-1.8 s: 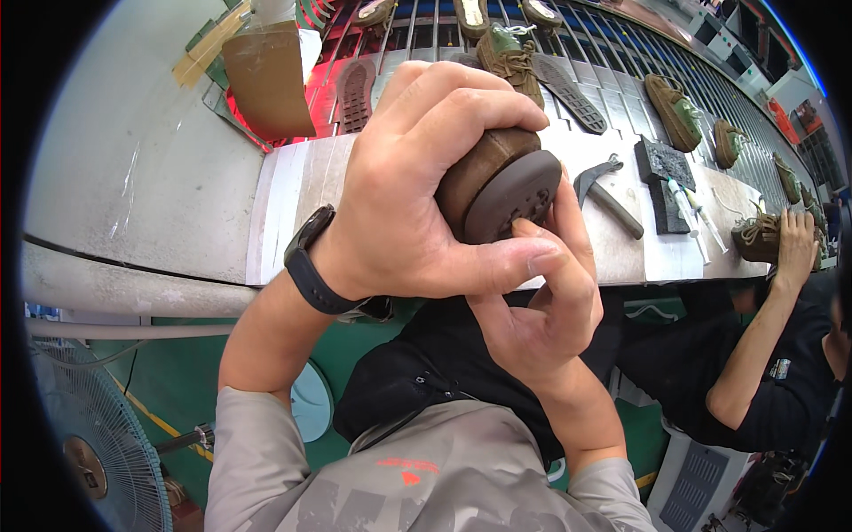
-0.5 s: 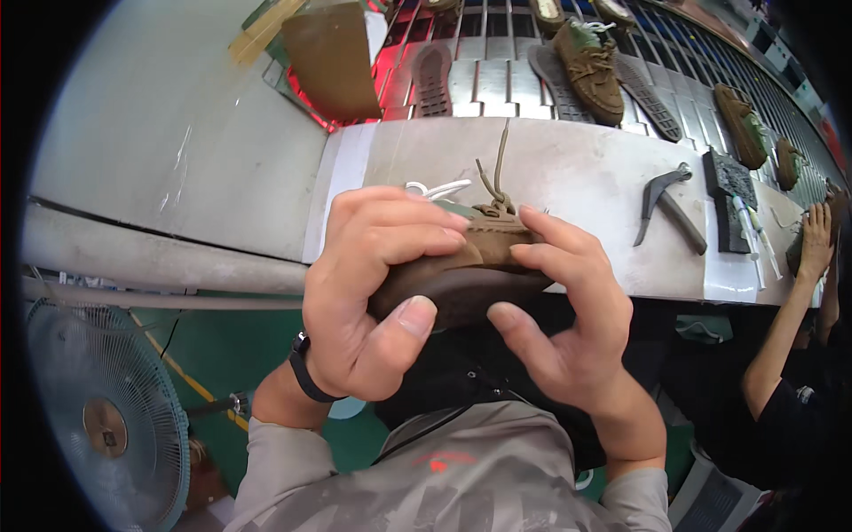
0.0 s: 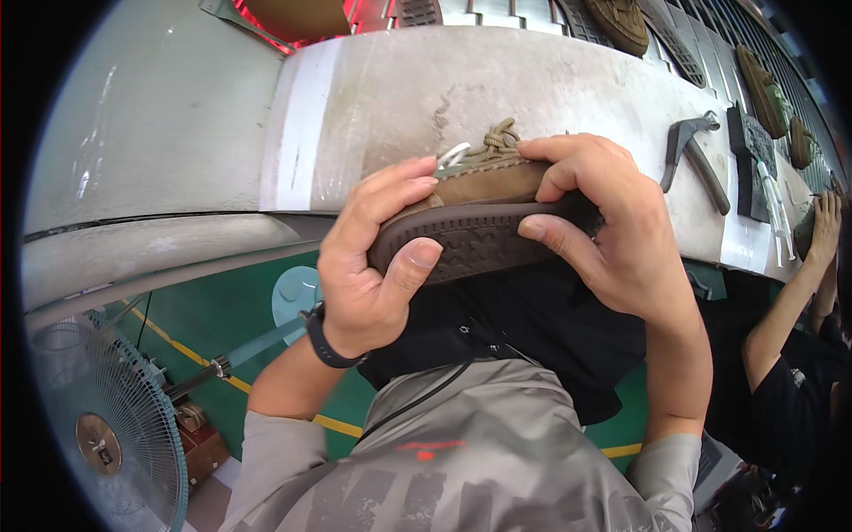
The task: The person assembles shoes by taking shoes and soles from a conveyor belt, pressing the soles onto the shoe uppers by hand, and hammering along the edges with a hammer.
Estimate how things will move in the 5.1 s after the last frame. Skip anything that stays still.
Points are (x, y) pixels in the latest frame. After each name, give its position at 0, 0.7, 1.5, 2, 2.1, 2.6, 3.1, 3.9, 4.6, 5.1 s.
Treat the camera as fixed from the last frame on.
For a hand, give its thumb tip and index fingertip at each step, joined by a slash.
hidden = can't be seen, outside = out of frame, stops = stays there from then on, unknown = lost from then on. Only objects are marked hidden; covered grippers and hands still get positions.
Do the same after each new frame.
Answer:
brown moccasin shoe with sole: (479, 213) (495, 217) (510, 215) (539, 180) (557, 169) (559, 170) (554, 172) (536, 195) (525, 170) (553, 173)
left hand: (436, 235)/(428, 181) (468, 245)/(462, 209) (510, 254)/(473, 206) (549, 218)/(536, 174) (567, 194)/(557, 98) (552, 194)/(557, 101) (555, 194)/(559, 96) (594, 166)/(571, 108) (430, 7)/(477, 50) (514, 8)/(542, 60)
right hand: (536, 223)/(559, 189) (530, 238)/(554, 216) (548, 236)/(582, 208) (587, 157)/(615, 92) (625, 118)/(626, 82) (597, 80)/(606, 76) (572, 95)/(602, 69) (558, 58)/(589, 97) (586, 186)/(609, 225) (541, 155)/(607, 124)

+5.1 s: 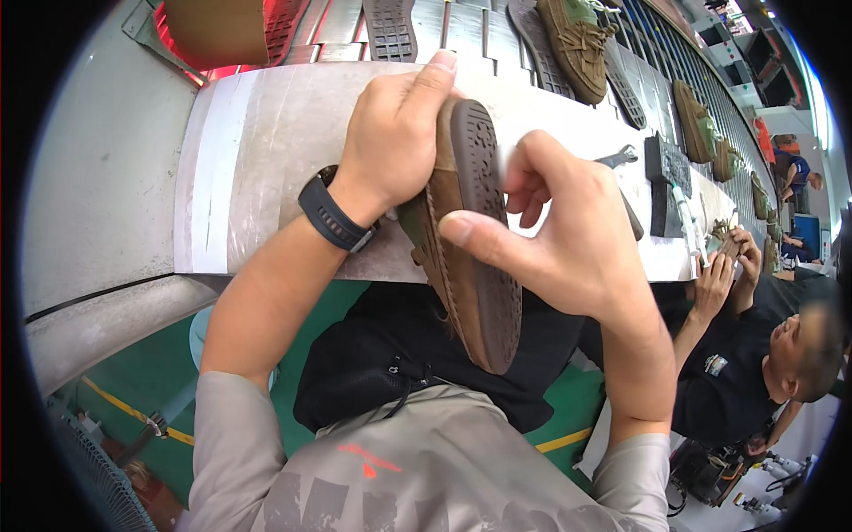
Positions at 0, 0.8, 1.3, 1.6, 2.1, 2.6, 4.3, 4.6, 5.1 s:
brown moccasin shoe with sole: (469, 226) (458, 240) (466, 238) (475, 237) (477, 247) (473, 243) (487, 233) stops
cobbler's hammer: (623, 180) (623, 180) (623, 180) (623, 180) (623, 180) (623, 180) (639, 333) (652, 259) (625, 172)
left hand: (444, 53)/(462, 105) (468, 61)/(449, 124) (466, 64)/(468, 108) (483, 71)/(474, 107) (500, 82)/(485, 119) (494, 82)/(473, 118) (503, 116)/(476, 92) (502, 124)/(473, 96) (483, 100)/(473, 94)
right hand: (460, 220)/(527, 181) (480, 203)/(518, 191) (455, 61)/(452, 97) (476, 72)/(480, 97) (516, 293)/(533, 292) (492, 244)/(522, 256) (610, 317)/(599, 299) (609, 237)/(586, 231) (578, 147)/(552, 163)

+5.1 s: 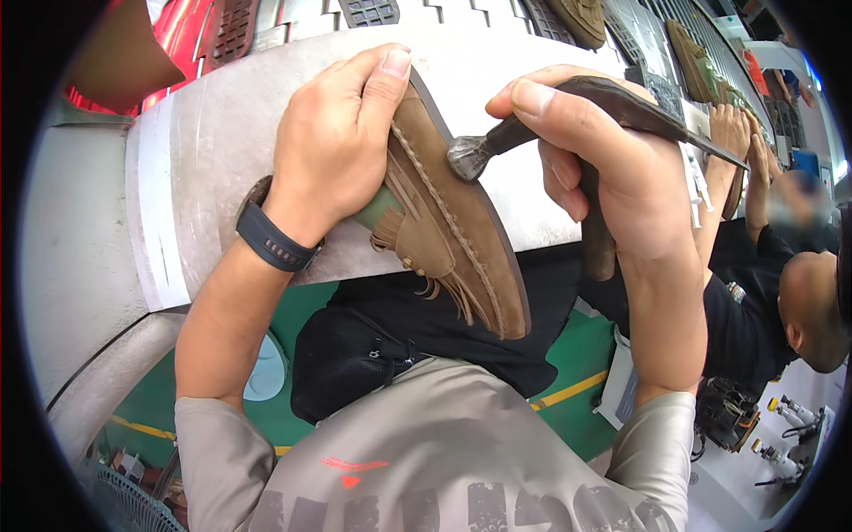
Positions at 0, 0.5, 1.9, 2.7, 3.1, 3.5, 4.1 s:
brown moccasin shoe with sole: (439, 206) (433, 208) (452, 201) (457, 219) (460, 221) (456, 223) (448, 213)
cobbler's hammer: (592, 120) (548, 74) (602, 319) (619, 364) (620, 328) (620, 316) (639, 296)
left hand: (405, 58)/(402, 52) (416, 74)/(391, 48) (470, 331)/(524, 224) (464, 309)/(525, 187) (469, 314)/(523, 195) (475, 312)/(520, 196) (490, 314)/(521, 201)
right hand: (523, 93)/(499, 118) (497, 27)/(464, 55) (615, 279)/(577, 260) (554, 358)/(558, 325) (580, 325)/(563, 299) (594, 294)/(566, 274) (601, 274)/(576, 249)

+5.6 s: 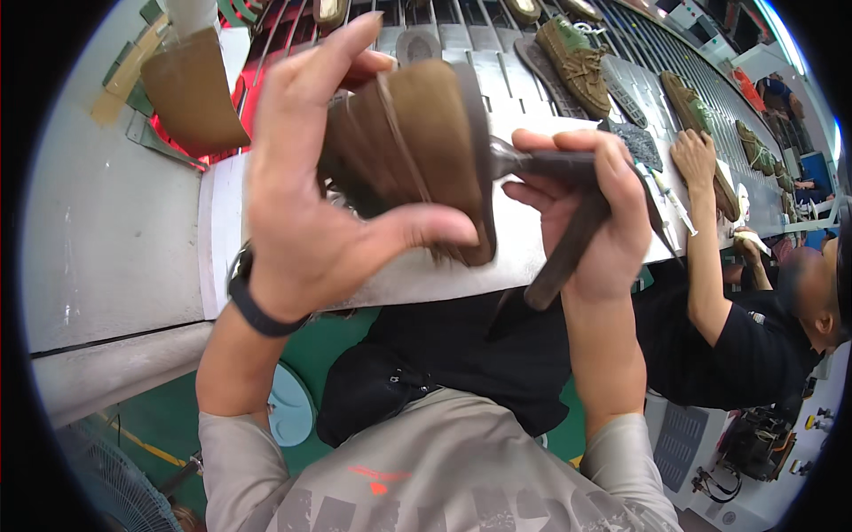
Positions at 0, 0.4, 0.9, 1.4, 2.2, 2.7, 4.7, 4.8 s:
brown moccasin shoe with sole: (410, 153) (486, 203) (455, 268) (419, 234) (426, 215) (451, 193) (487, 216) (490, 219)
cobbler's hammer: (586, 186) (662, 268) (571, 363) (523, 358) (522, 238) (546, 149) (574, 230) (576, 227)
left hand: (454, 231)/(384, 42) (476, 261)/(480, 125) (466, 341)/(444, 262) (474, 312)/(441, 249) (483, 257)/(406, 153) (479, 226)/(438, 146) (456, 277)/(468, 174) (456, 277)/(468, 174)
right hand: (602, 150)/(557, 135) (679, 259)/(643, 213) (541, 368)/(528, 341) (489, 346)/(499, 313) (490, 226)/(487, 211) (528, 138)/(516, 138) (558, 229)/(546, 211) (566, 221)/(550, 208)

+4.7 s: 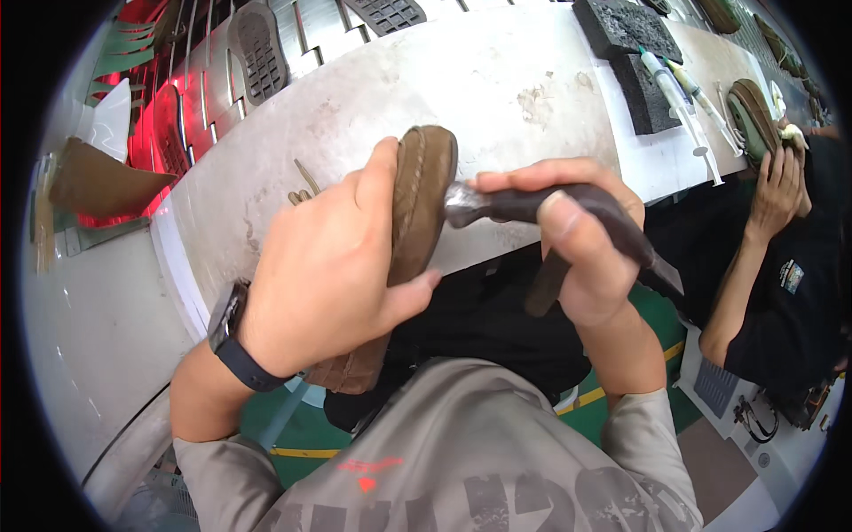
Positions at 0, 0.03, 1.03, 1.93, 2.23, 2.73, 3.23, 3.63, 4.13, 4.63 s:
brown moccasin shoe with sole: (397, 246) (402, 252) (414, 290) (380, 512) (339, 507) (148, 191) (186, 79) (176, 80) stops
cobbler's hammer: (566, 215) (569, 209) (619, 521) outside outside (495, 163) stops
left hand: (417, 270)/(395, 132) (417, 270)/(396, 133) (430, 287)/(400, 88) (444, 452)/(462, 483) (374, 462)/(361, 504) (106, 254)/(76, 223) (239, 108)/(210, 78) (380, 207)/(370, 132) (370, 214)/(363, 127) (384, 246)/(367, 174)
right hand: (542, 205)/(521, 173) (555, 188)/(528, 164) outside/(671, 479) outside/(578, 508) outside/(463, 525) (506, 135)/(480, 100) (508, 99)/(500, 70) outside outside unknown

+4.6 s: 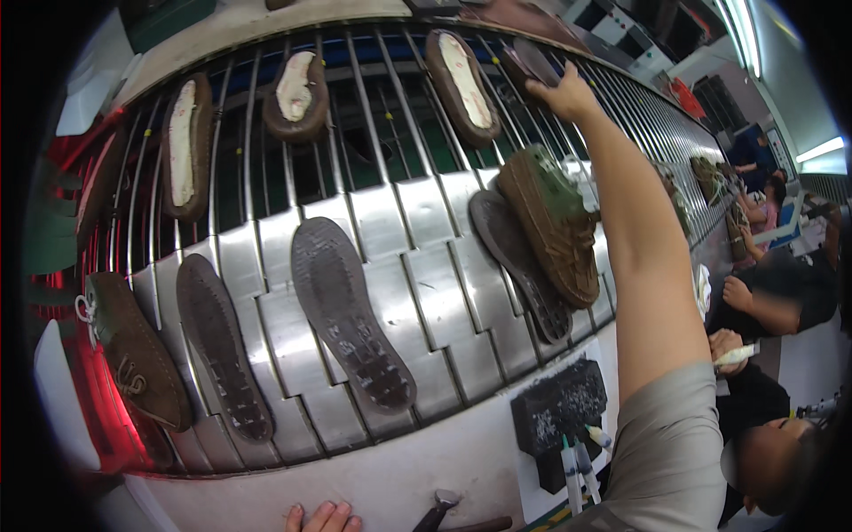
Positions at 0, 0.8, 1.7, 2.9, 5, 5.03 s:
dark rubber sole: (539, 64) (411, 511) (389, 505) outside outside outside
brown moccasin shoe upper: (522, 72) (336, 509) (272, 529) hidden hidden hidden
left hand: outside/(357, 519) outside outside unknown
right hand: (529, 82)/(568, 62) outside/(370, 475) (377, 522)/(375, 508) outside outside outside

